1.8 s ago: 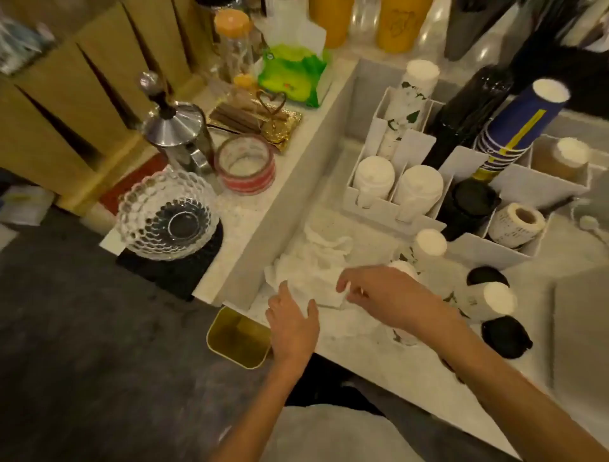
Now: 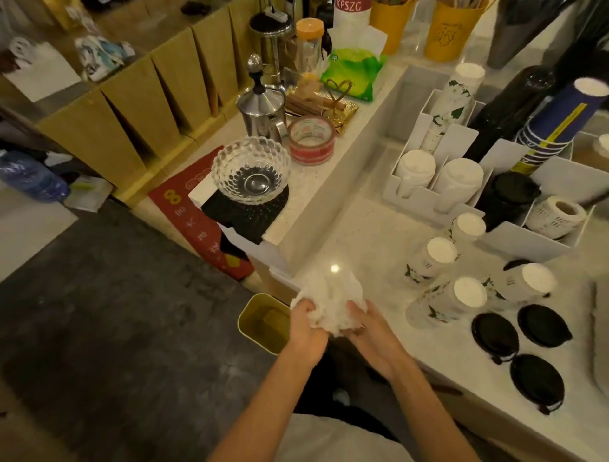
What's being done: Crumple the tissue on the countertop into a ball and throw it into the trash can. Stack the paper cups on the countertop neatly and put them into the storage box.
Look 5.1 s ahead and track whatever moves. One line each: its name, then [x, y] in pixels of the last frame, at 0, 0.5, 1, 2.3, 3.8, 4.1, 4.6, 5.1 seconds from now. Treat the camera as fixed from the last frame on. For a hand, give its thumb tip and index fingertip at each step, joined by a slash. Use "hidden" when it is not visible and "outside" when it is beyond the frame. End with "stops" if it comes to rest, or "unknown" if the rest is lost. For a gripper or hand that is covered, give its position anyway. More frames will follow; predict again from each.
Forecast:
white tissue: [330, 298] [279, 320] [184, 318] [274, 324] hidden [282, 364] hidden hidden
white leaf-print paper cup: [449, 300] [449, 300] [449, 300] [449, 300] [449, 300] [449, 300] [449, 300] [462, 299]
left hand: [323, 303]/[328, 294] [251, 337]/[251, 315] [183, 317]/[200, 320] [277, 330]/[277, 318] [303, 380]/[301, 387] [347, 385]/[352, 387] [398, 285]/[403, 286] [426, 290]/[416, 237]
right hand: [346, 305]/[342, 296] [289, 321]/[292, 304] [193, 322]/[197, 320] [281, 342]/[283, 317] outside outside [489, 357]/[483, 348] [461, 303]/[497, 283]

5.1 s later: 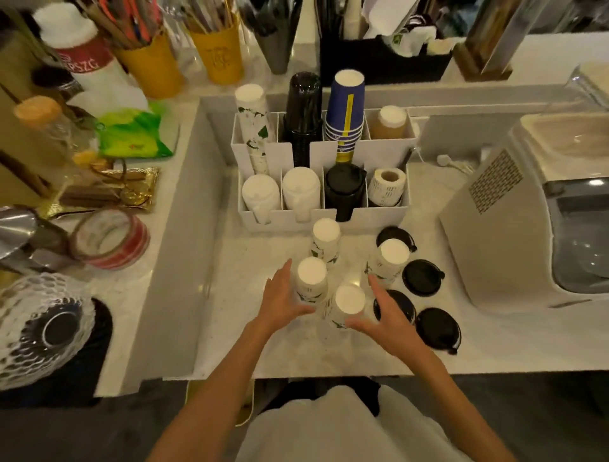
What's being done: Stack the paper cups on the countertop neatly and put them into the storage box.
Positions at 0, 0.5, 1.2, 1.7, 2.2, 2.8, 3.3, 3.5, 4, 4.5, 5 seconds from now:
white leaf-print paper cup: [310, 281] [267, 286] [265, 293] [263, 292] [263, 290] [270, 285] [273, 286] [270, 291] [269, 289] [270, 286] [320, 284]
white leaf-print paper cup: [345, 308] [341, 301] [252, 257] [260, 278] [260, 278] [274, 277] [276, 278] [274, 286] [273, 285] [274, 283] [323, 282]
white leaf-print paper cup: [325, 241] [325, 241] [325, 241] [325, 241] [325, 241] [319, 243] [254, 219] [251, 259] [261, 271] [264, 271] [326, 275]
left hand: [319, 309]/[289, 260] [282, 305]/[265, 280] [279, 301]/[253, 277] [276, 303]/[250, 278] [276, 304]/[249, 278] [283, 298]/[254, 269] [284, 297]/[256, 266] [284, 296]/[252, 265] [284, 296]/[255, 268] [287, 299]/[256, 263] [331, 298]/[313, 263]
right hand: [343, 319]/[367, 273] [331, 317]/[347, 280] [252, 272]/[246, 226] [260, 292]/[255, 255] [259, 294]/[254, 248] [312, 246]/[333, 219] [252, 223]/[256, 177] [265, 259]/[236, 225] [266, 280]/[253, 247] [264, 282]/[257, 239] [384, 272]/[395, 241]

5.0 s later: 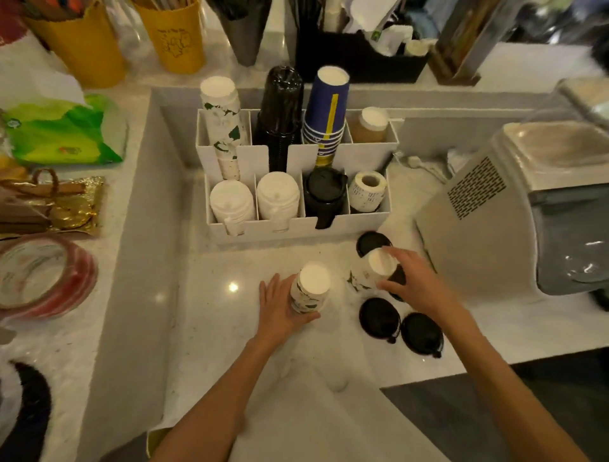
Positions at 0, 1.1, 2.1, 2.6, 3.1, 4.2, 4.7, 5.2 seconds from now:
white leaf-print paper cup: [306, 298] [302, 301] [304, 298] [303, 298] [277, 244] [224, 133] [228, 139] [227, 139]
white leaf-print paper cup: [308, 294] [303, 298] [306, 294] [305, 294] [279, 236] [222, 125] [226, 131] [225, 132]
white leaf-print paper cup: [311, 287] [305, 293] [307, 291] [305, 291] [278, 229] [218, 116] [223, 122] [222, 123]
white leaf-print paper cup: [373, 270] [302, 286] [310, 284] [310, 285] [280, 201] [207, 76] [214, 85] [217, 87]
left hand: [320, 313]/[296, 275] [318, 312]/[293, 275] [318, 310]/[294, 274] [311, 316]/[291, 273] [216, 227]/[201, 212] [242, 195]/[200, 184] stops
right hand: [376, 283]/[383, 249] [314, 286]/[312, 241] [304, 314]/[310, 264] [297, 315]/[311, 270] [277, 243]/[282, 194] [212, 126]/[229, 81] [214, 133]/[236, 91] [216, 132]/[237, 96]

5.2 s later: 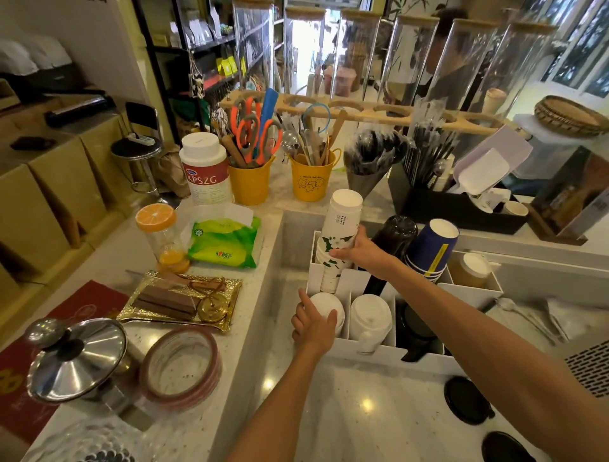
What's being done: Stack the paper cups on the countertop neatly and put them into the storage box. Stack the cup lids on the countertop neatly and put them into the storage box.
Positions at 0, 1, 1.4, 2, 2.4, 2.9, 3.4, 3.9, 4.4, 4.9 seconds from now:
black cup lid: outside outside outside outside outside [453, 447] [441, 430] [448, 432] [461, 433] [460, 448]
black cup lid: [467, 400] [467, 400] [467, 400] [467, 400] [467, 400] [465, 398] [464, 424] [451, 426] [460, 425] [452, 438]
black cup lid: [505, 449] [505, 449] [505, 449] [505, 449] [505, 449] [505, 449] [505, 449] [505, 449] [505, 449] [496, 458]
left hand: [334, 310]/[298, 292] [360, 319]/[354, 310] outside outside [459, 455]/outside [448, 417]/[445, 410] [431, 396]/[434, 389] [421, 398]/[442, 391] [446, 398]/[452, 393] [453, 411]/[453, 404]
right hand: [330, 255]/[349, 226] [432, 257]/[416, 261] outside outside outside/[476, 456] [459, 408]/[483, 381] [459, 445]/[461, 396] [454, 456]/[451, 389] [454, 442]/[460, 399] outside/[497, 430]

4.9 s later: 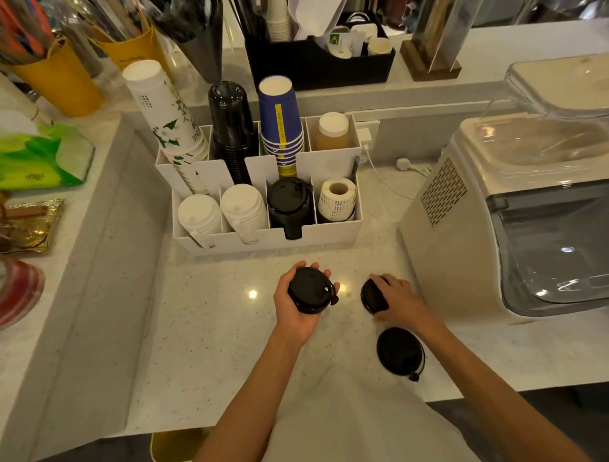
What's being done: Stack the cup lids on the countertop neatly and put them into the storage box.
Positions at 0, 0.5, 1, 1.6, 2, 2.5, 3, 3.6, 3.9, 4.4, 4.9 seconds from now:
black cup lid: [310, 294] [312, 287] [310, 288] [329, 299] [327, 308] [325, 299] [295, 328] [266, 308] [254, 277] [285, 230] [289, 200]
black cup lid: [310, 289] [313, 284] [311, 284] [329, 295] [327, 303] [326, 297] [297, 324] [270, 304] [257, 273] [287, 227] [291, 199]
black cup lid: [376, 295] [320, 279] [314, 279] [330, 291] [329, 299] [329, 295] [298, 322] [270, 301] [255, 269] [286, 224] [290, 195]
black cup lid: [400, 351] [400, 351] [400, 351] [400, 351] [393, 342] [335, 292] [301, 316] [276, 295] [263, 262] [295, 224] [297, 200]
left hand: [307, 267]/[314, 262] [289, 261]/[315, 255] [293, 261]/[313, 253] [316, 267]/[334, 268] [313, 274]/[335, 276] [307, 266]/[335, 264] [270, 295]/[302, 287] [248, 267]/[280, 265] [236, 245]/[262, 236] [270, 218]/[268, 203] [275, 190]/[271, 180]
right hand: [374, 316]/[374, 274] [307, 300]/[317, 252] [298, 293]/[314, 250] [381, 282]/[388, 258] [386, 362]/[393, 319] [324, 310]/[334, 256] [301, 347]/[282, 294] [272, 324]/[255, 270] [271, 263]/[281, 255] [300, 211]/[309, 198] [300, 187]/[312, 174]

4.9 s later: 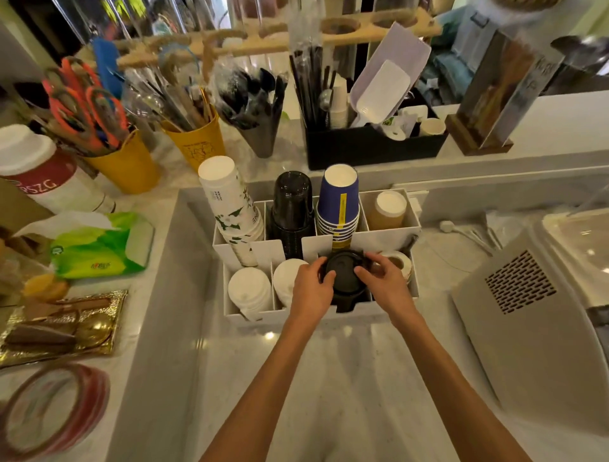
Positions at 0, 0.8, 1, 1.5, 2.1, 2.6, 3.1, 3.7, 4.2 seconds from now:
white compartment storage box: [317, 257] [317, 257] [317, 257] [317, 257] [317, 257] [320, 259] [330, 260] stops
left hand: [332, 270]/[324, 257] [235, 284]/[224, 281] [235, 284]/[226, 283] [235, 286]/[227, 286] [235, 286]/[227, 286] [226, 288]/[227, 284] [236, 291]/[242, 288] stops
right hand: [357, 267]/[366, 251] [332, 295]/[332, 250] [343, 296]/[332, 251] [331, 295]/[341, 248] [329, 288]/[351, 251] [417, 273]/[413, 270] [424, 270]/[409, 269] stops

